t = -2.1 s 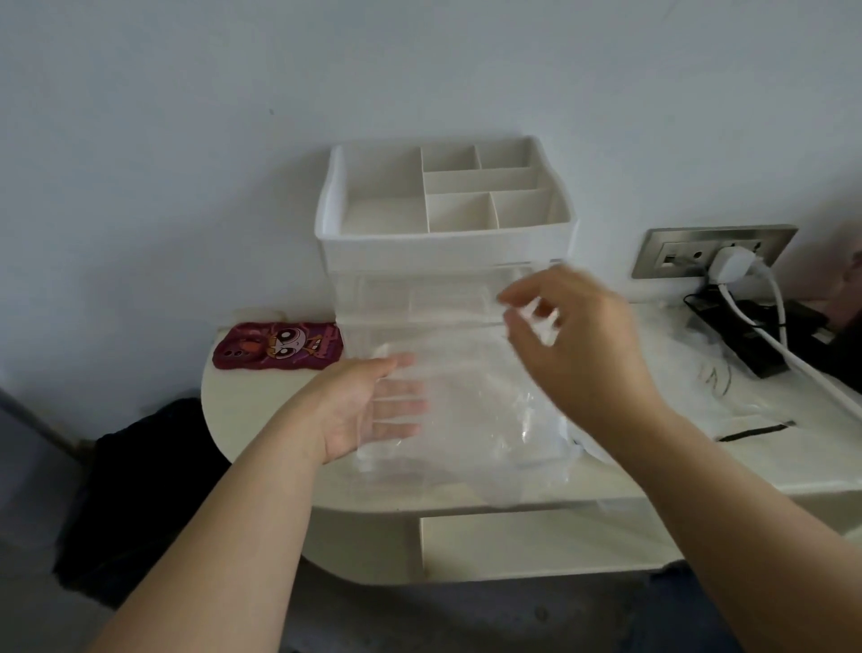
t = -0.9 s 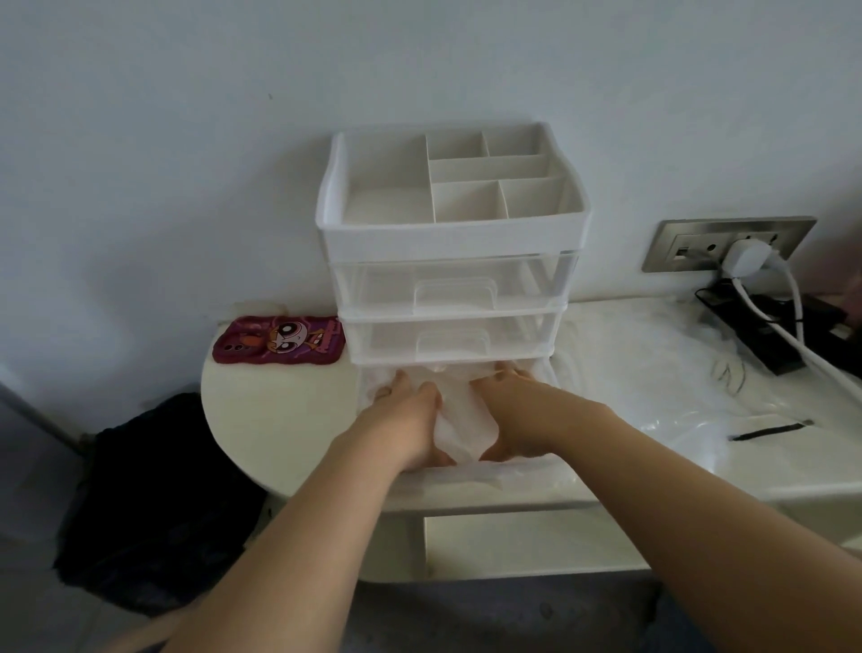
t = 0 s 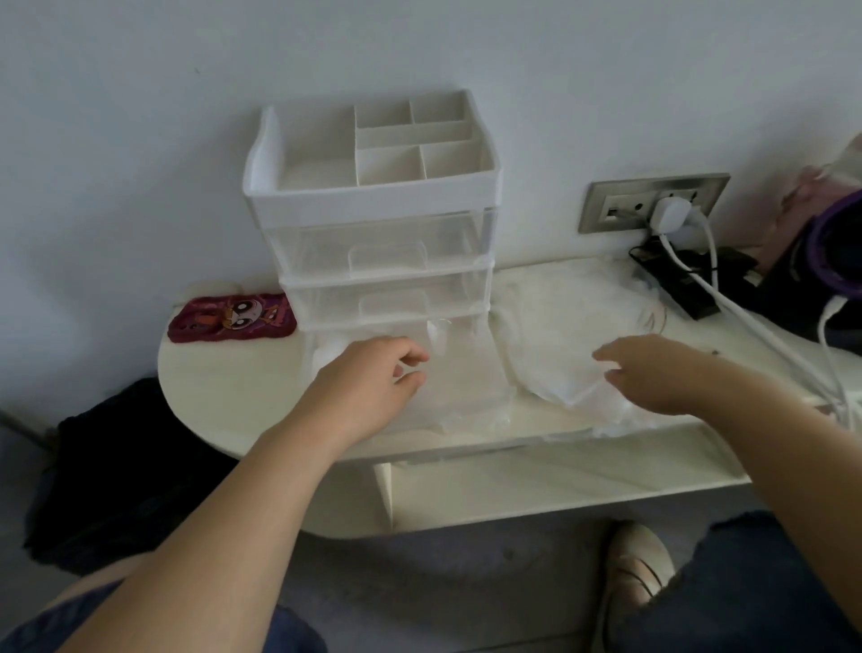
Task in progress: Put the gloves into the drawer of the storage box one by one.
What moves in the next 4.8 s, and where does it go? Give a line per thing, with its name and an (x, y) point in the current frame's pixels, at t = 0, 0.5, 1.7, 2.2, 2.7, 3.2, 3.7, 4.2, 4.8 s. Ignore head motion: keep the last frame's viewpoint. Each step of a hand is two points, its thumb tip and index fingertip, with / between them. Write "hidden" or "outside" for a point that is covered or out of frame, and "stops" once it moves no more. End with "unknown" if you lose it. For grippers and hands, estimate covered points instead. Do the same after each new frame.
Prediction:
clear disposable glove: hidden (580, 374) (400, 352) (413, 369) (400, 378) (393, 380) (411, 383) (419, 382) (426, 376)
left hand: (423, 368)/(434, 353) (422, 364)/(437, 352) (373, 303)/(420, 300) (338, 333)/(359, 342) (331, 331)/(337, 348) (366, 334)/(368, 317) (407, 399)/(412, 374) (393, 394)/(395, 354) (416, 370)/(429, 352)
right hand: (605, 365)/(588, 347) (566, 357)/(558, 352) (416, 316)/(419, 246) (460, 307)/(468, 317) (417, 332)/(408, 329) (406, 397)/(389, 353) (407, 405)/(409, 373) (424, 363)/(414, 335) (565, 387)/(561, 373)

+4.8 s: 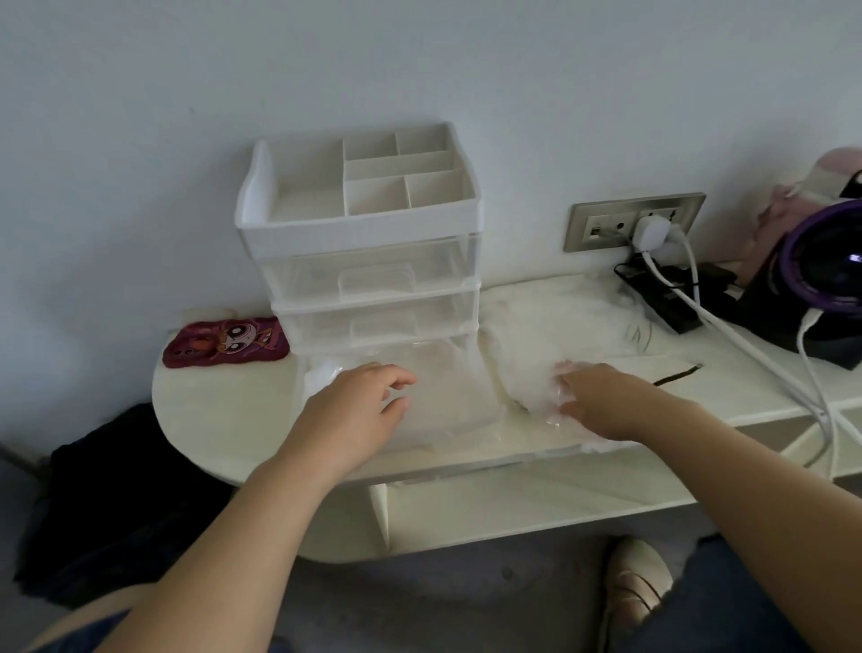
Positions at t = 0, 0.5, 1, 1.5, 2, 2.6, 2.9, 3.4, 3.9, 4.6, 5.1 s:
clear disposable glove: (566, 384) (570, 391) (465, 431) (398, 385) (376, 399) (388, 406) (399, 403) (403, 400) (414, 398) (414, 398) hidden
clear disposable glove: hidden hidden hidden hidden hidden hidden hidden hidden hidden (570, 395) (506, 419)
left hand: (406, 392)/(419, 373) (407, 390)/(421, 372) (477, 363)/(483, 386) (354, 340)/(387, 337) (321, 355)/(328, 383) (374, 379)/(378, 361) (392, 417)/(384, 391) (390, 432)/(376, 361) (382, 394)/(399, 373) (404, 388)/(424, 371) (448, 336)/(471, 345)
right hand: (554, 405)/(550, 390) (577, 380)/(574, 395) (440, 382)/(434, 406) (447, 345)/(436, 325) (386, 387)/(388, 375) (385, 401)/(380, 367) (408, 400)/(404, 371) (413, 424)/(415, 366) (556, 397)/(558, 404) (566, 377)/(560, 388) (468, 342)/(486, 372)

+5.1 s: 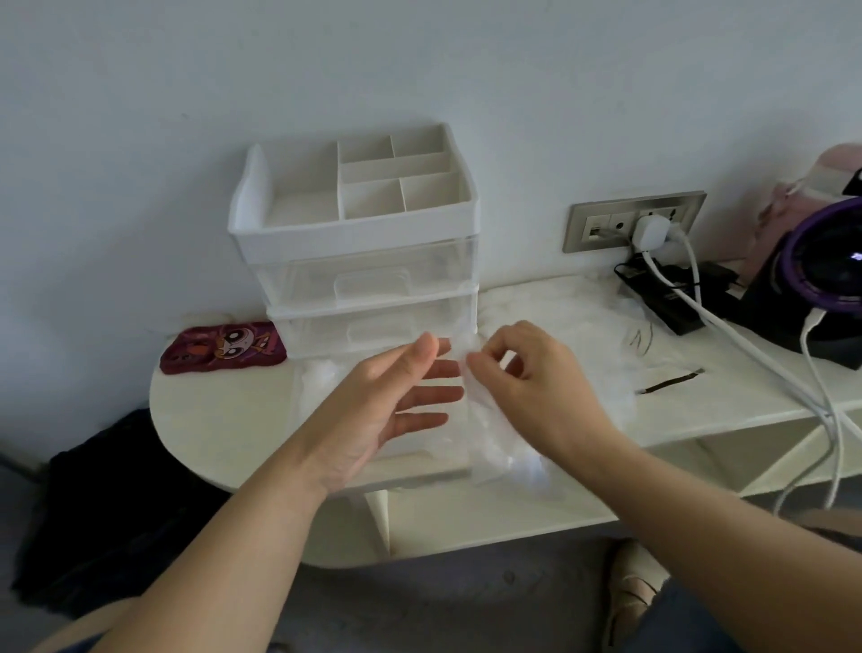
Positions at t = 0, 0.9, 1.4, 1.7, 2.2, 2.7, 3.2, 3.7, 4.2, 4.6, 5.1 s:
clear disposable glove: (501, 424) (385, 374) (369, 406) (361, 391) (389, 405) (392, 405) (401, 401) (412, 399) stops
left hand: (440, 342)/(465, 349) (311, 350)/(331, 350) (316, 358)/(338, 361) (326, 373)/(316, 335) (378, 423)/(375, 379) (392, 412)/(372, 376) (382, 436)/(369, 367) (400, 399)/(417, 401) (426, 427)/(440, 383) (425, 398)/(428, 368) (431, 393)/(435, 362)
right hand: (462, 346)/(481, 377) (436, 313)/(426, 302) (374, 416)/(371, 385) (366, 396)/(344, 394) (409, 387)/(409, 386) (383, 430)/(394, 383) (424, 425)/(413, 379) (548, 411)/(551, 424) (561, 376)/(559, 360) (548, 378)/(539, 358) (557, 366)/(595, 395)

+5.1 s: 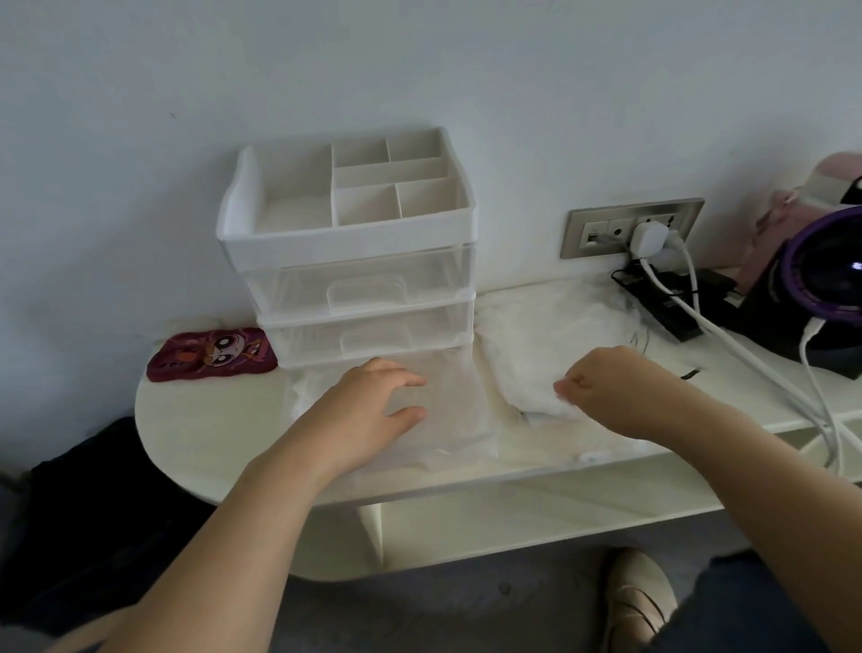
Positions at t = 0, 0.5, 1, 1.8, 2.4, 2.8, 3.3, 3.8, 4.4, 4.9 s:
clear disposable glove: (559, 388) (445, 449) (374, 437) (396, 404) (373, 409) (382, 417) (396, 410) (409, 411) stops
left hand: (428, 405)/(432, 372) (451, 360)/(478, 367) (357, 332)/(391, 347) (336, 387)/(339, 363) (319, 384)/(334, 354) (368, 388)/(381, 373) (380, 445)/(368, 399) (381, 422)/(371, 385) (401, 402)/(414, 383) (412, 392)/(423, 376)
right hand: (557, 377)/(596, 407) (429, 348)/(391, 375) (366, 381)/(312, 358) (437, 353)/(439, 352) (385, 415)/(375, 390) (367, 438)/(358, 404) (389, 449)/(408, 381) (430, 370)/(419, 347) (552, 387)/(542, 357) (560, 371)/(562, 387)

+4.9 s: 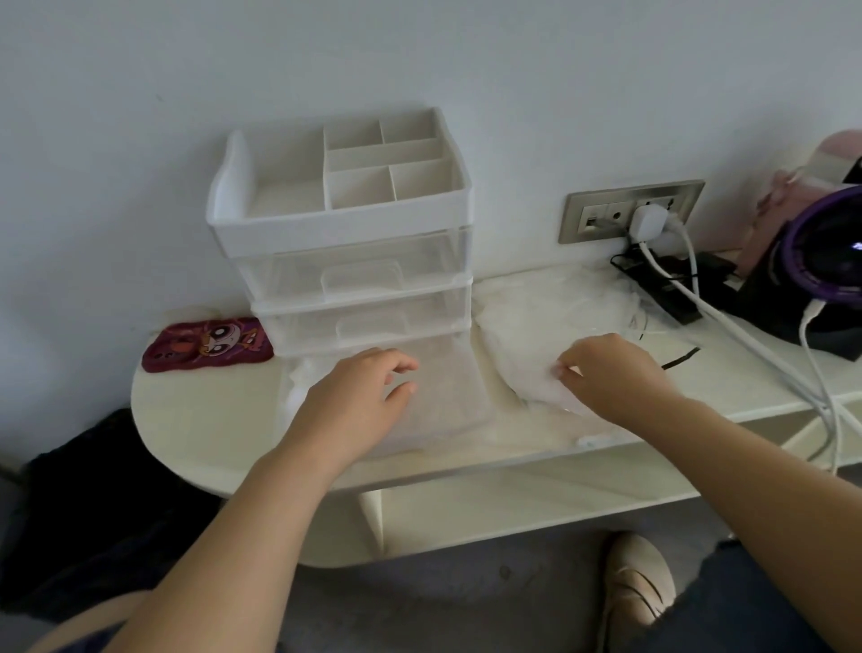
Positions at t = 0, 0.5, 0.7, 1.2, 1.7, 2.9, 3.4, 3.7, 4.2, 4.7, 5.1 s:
clear disposable glove: (555, 377) (484, 419) (430, 427) (352, 396) (390, 395) (386, 414) (396, 402) (387, 400) (405, 398) stops
clear disposable glove: hidden hidden hidden hidden hidden hidden hidden hidden hidden (558, 367) (568, 385)
left hand: (409, 378)/(420, 363) (458, 335)/(483, 383) (396, 333)/(421, 338) (311, 358)/(351, 328) (322, 367)/(334, 381) (374, 403)/(378, 393) (382, 426)/(378, 381) (386, 417)/(376, 387) (360, 387)/(381, 356) (376, 381)/(405, 371) (384, 380)/(411, 366)
right hand: (559, 356)/(561, 372) (431, 361)/(447, 393) (395, 375)/(365, 366) (394, 363)/(389, 339) (416, 312)/(411, 291) (358, 392)/(369, 363) (405, 426)/(387, 376) (386, 404)/(376, 431) (467, 349)/(487, 372) (575, 369)/(555, 338) (571, 362)/(558, 360)

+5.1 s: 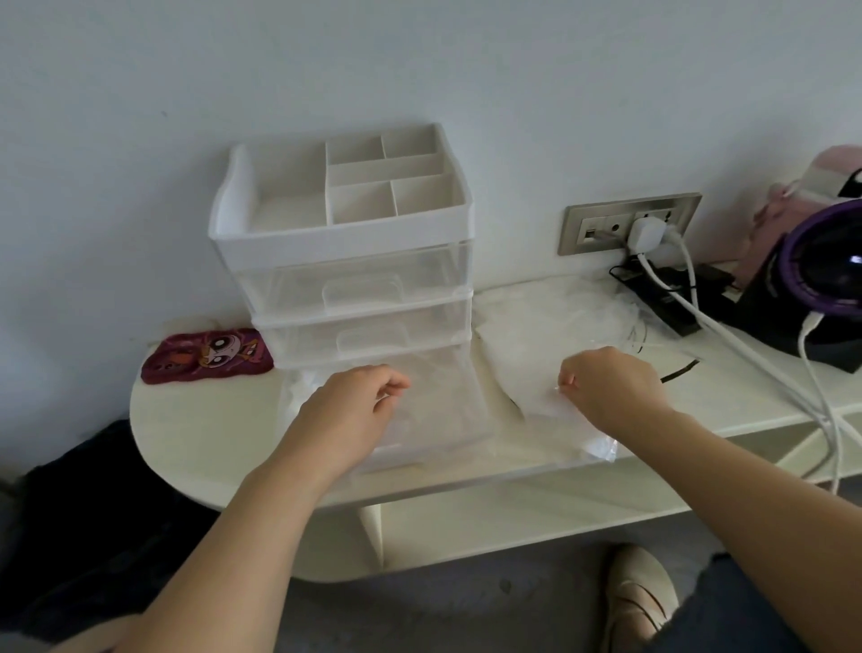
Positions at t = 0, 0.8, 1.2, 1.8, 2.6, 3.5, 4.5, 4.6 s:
clear plastic drawer: (393, 413) (393, 413) (393, 413) (393, 413) (393, 413) (381, 412) (380, 400) (378, 392)
clear disposable glove: (568, 397) (548, 407) (405, 375) (357, 414) (390, 411) (381, 408) hidden hidden
left hand: (385, 393)/(412, 379) (427, 368)/(437, 373) (404, 333)/(417, 343) (320, 375)/(341, 381) (386, 445)/(381, 387) (353, 461)/(353, 416) (334, 418)/(336, 431) (330, 406)/(335, 416)
right hand: (571, 374)/(559, 372) (538, 363)/(552, 382) (426, 346)/(453, 366) (376, 395)/(371, 373) (402, 430)/(414, 402) (410, 459)/(418, 424) (426, 412)/(424, 385) (428, 394)/(431, 370)

